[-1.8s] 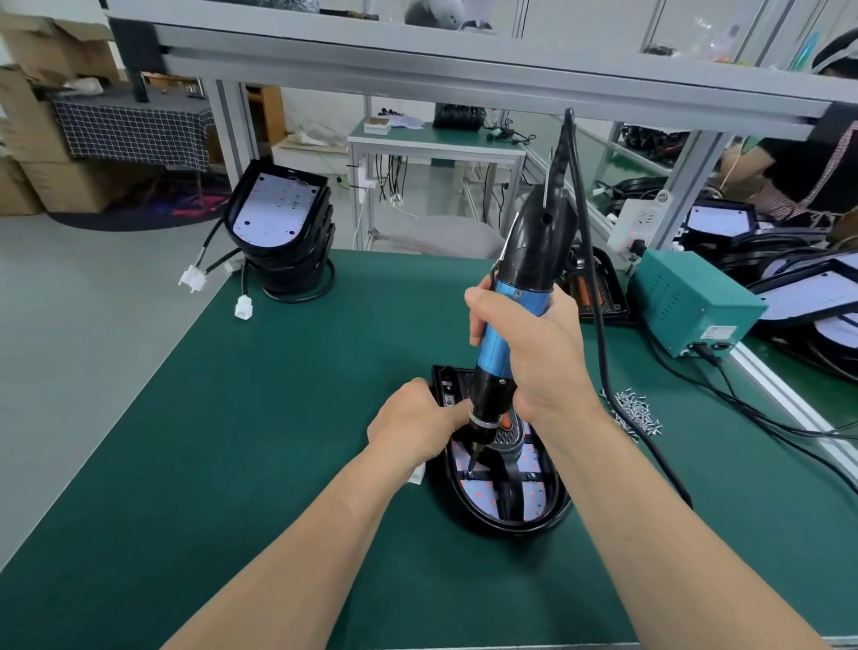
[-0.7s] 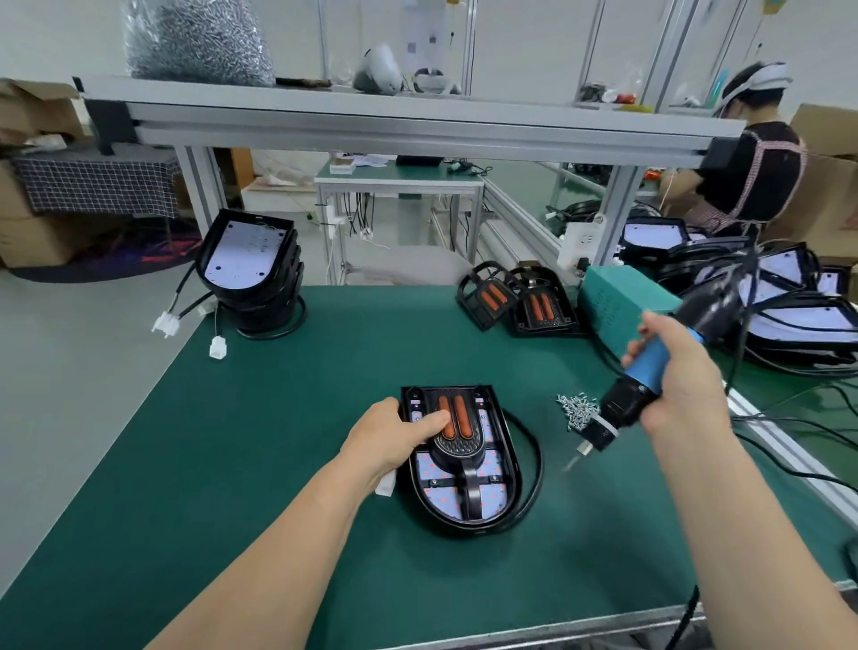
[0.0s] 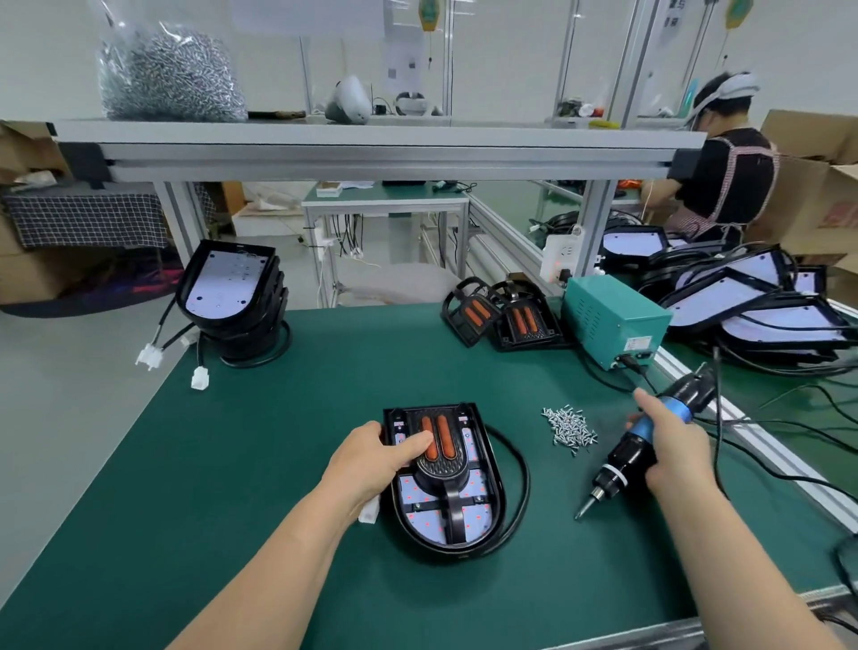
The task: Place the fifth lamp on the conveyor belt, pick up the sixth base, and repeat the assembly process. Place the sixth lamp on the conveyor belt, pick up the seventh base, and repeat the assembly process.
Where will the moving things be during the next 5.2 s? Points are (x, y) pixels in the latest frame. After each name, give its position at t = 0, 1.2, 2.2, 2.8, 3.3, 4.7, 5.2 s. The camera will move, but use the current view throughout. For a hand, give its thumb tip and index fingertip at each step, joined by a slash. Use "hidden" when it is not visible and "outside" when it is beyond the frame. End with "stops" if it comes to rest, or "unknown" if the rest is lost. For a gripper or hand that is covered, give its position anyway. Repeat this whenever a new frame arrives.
blue and black electric screwdriver: (646, 436) (673, 462) stops
assembled black lamp with orange strips: (444, 477) (444, 477) (436, 476) (429, 479) (416, 472) hidden hidden
left hand: (433, 435)/(408, 439) (416, 427)/(397, 446) (410, 426)/(388, 443) (402, 423)/(389, 431) (378, 415)/(377, 415) unknown
right hand: (629, 390)/(641, 406) (594, 432)/(610, 411) (474, 421)/(509, 393) (447, 439)/(438, 440) (419, 447)/(414, 428) unknown

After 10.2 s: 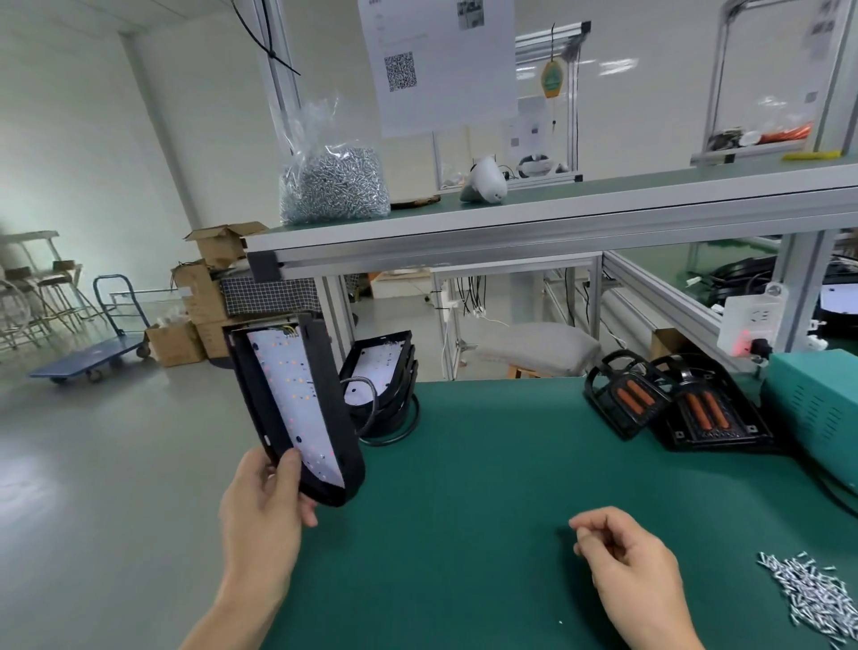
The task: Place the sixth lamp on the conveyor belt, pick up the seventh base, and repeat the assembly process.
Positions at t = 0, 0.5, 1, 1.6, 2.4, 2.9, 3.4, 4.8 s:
black lamp base with white LED board: (295, 406) (429, 489) (568, 575) (558, 566) (556, 564) (577, 569) (561, 593) (576, 600)

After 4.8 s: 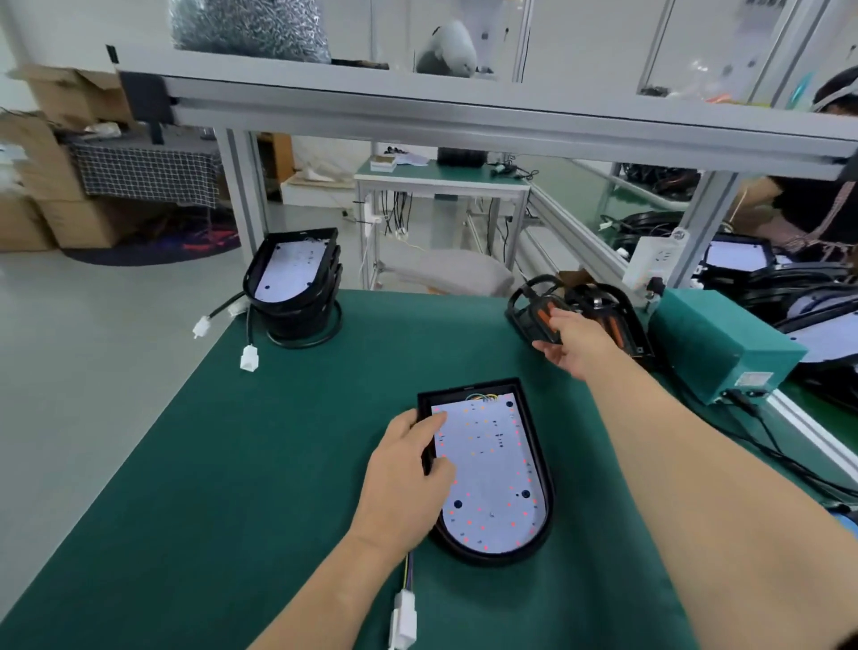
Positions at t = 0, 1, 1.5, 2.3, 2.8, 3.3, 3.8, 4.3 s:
blue and black electric screwdriver: (846, 525) (846, 525) (846, 525) (846, 525) (846, 525) (846, 525) (846, 525) (810, 538)
black cover frame with orange strips: (539, 314) (524, 425) (487, 458) (495, 477) (489, 479) (490, 479) (508, 474) (508, 474)
left hand: (435, 456)/(441, 408) (426, 429)/(435, 399) (427, 424)/(436, 397) (407, 434)/(416, 422) (395, 378)/(411, 392) (465, 470)/(447, 420) (517, 432)/(512, 374) (519, 447)/(516, 403)
right hand: (551, 322)/(547, 310) (553, 349)/(530, 343) (502, 389)/(480, 386) (490, 430)/(498, 400) (484, 432)/(489, 402) (481, 427)/(499, 386) (792, 464)/(824, 474) (754, 516)/(855, 531)

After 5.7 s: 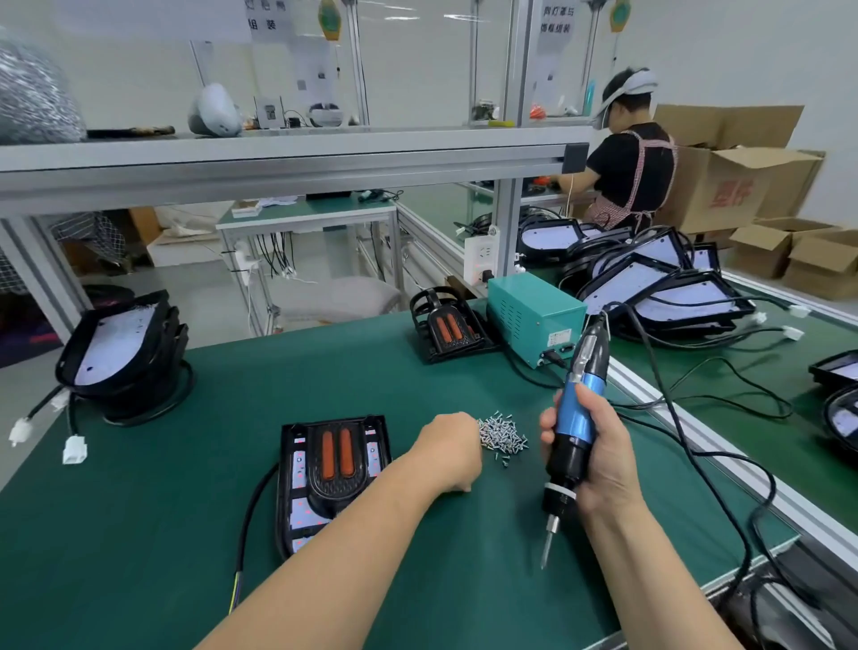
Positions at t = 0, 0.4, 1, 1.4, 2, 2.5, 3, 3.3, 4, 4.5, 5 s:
blue and black electric screwdriver: (574, 422) (547, 380) (571, 387) (563, 391) (567, 394) (566, 395) (564, 399) (555, 395) (425, 310) (390, 309) (385, 317)
small silver screw: hidden hidden (475, 448) (468, 444) (470, 438) (472, 433) (470, 431) (463, 437) (383, 432) (370, 426) (368, 433)
left hand: (458, 461)/(469, 463) (446, 455)/(447, 448) (462, 455)/(468, 448) (462, 450)/(463, 441) (464, 448)/(465, 437) (458, 437)/(470, 431) (447, 436)/(445, 406) (363, 421)/(349, 394) (362, 443)/(339, 411) stops
right hand: (571, 385)/(550, 395) (569, 339)/(538, 356) (587, 350)/(579, 351) (564, 353)/(562, 354) (566, 356)/(566, 361) (566, 356)/(567, 364) (570, 361)/(568, 371) (566, 356)/(562, 365) (428, 264)/(429, 278) (384, 274)/(389, 289) (377, 280)/(382, 295)

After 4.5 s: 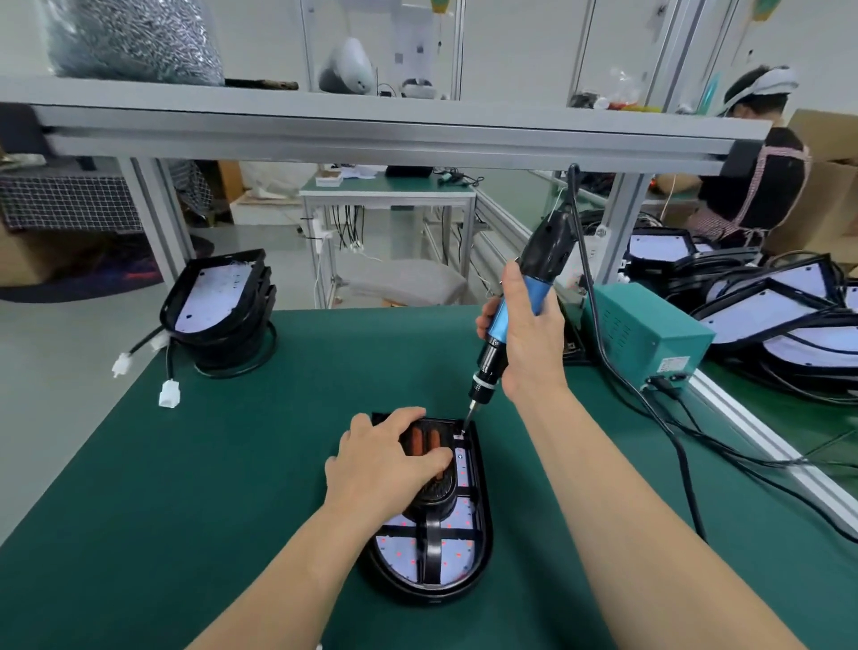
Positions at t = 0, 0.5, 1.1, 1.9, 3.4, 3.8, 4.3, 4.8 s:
blue and black electric screwdriver: (516, 308) (508, 316) (496, 315) (731, 399) (811, 533) (804, 512) (770, 390) (726, 382)
small silver screw: hidden hidden hidden hidden hidden hidden (576, 487) (540, 488)
left hand: (445, 443)/(423, 403) (445, 444)/(423, 403) (446, 443)/(424, 404) (446, 446)/(424, 408) (602, 484)/(610, 492) (602, 494)/(613, 497) (571, 504)/(572, 488) (533, 497)/(536, 490)
right hand: (505, 266)/(504, 284) (496, 272)/(494, 289) (475, 283)/(483, 295) (766, 347)/(718, 355) (848, 478)/(808, 490) (841, 454)/(802, 466) (813, 313)/(773, 333) (752, 309)/(721, 329)

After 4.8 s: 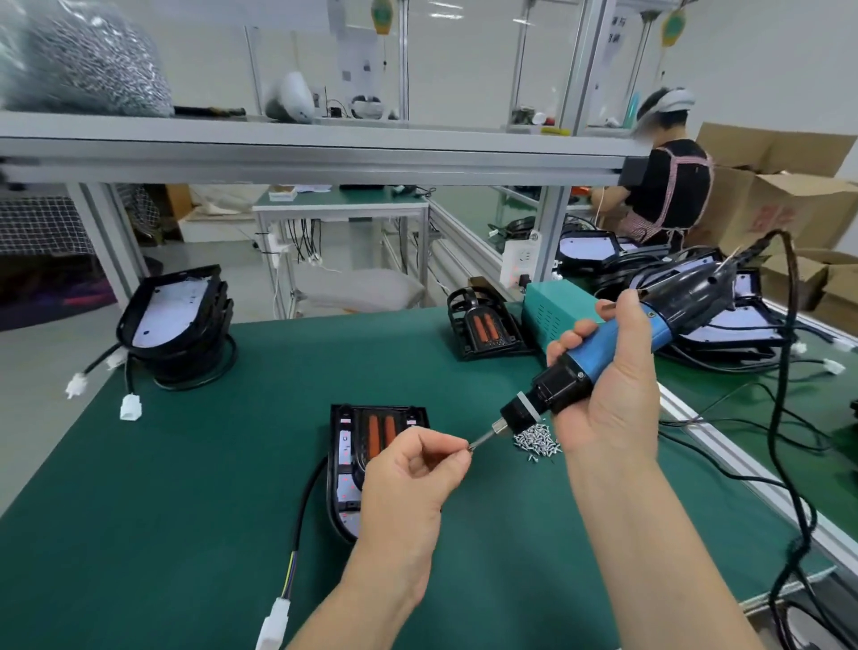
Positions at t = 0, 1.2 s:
blue and black electric screwdriver: (606, 348) (450, 351)
small silver screw: (471, 448) (412, 487)
left hand: (467, 458)/(467, 450) (396, 438)/(336, 437)
right hand: (617, 290)/(601, 308) (422, 316)/(437, 326)

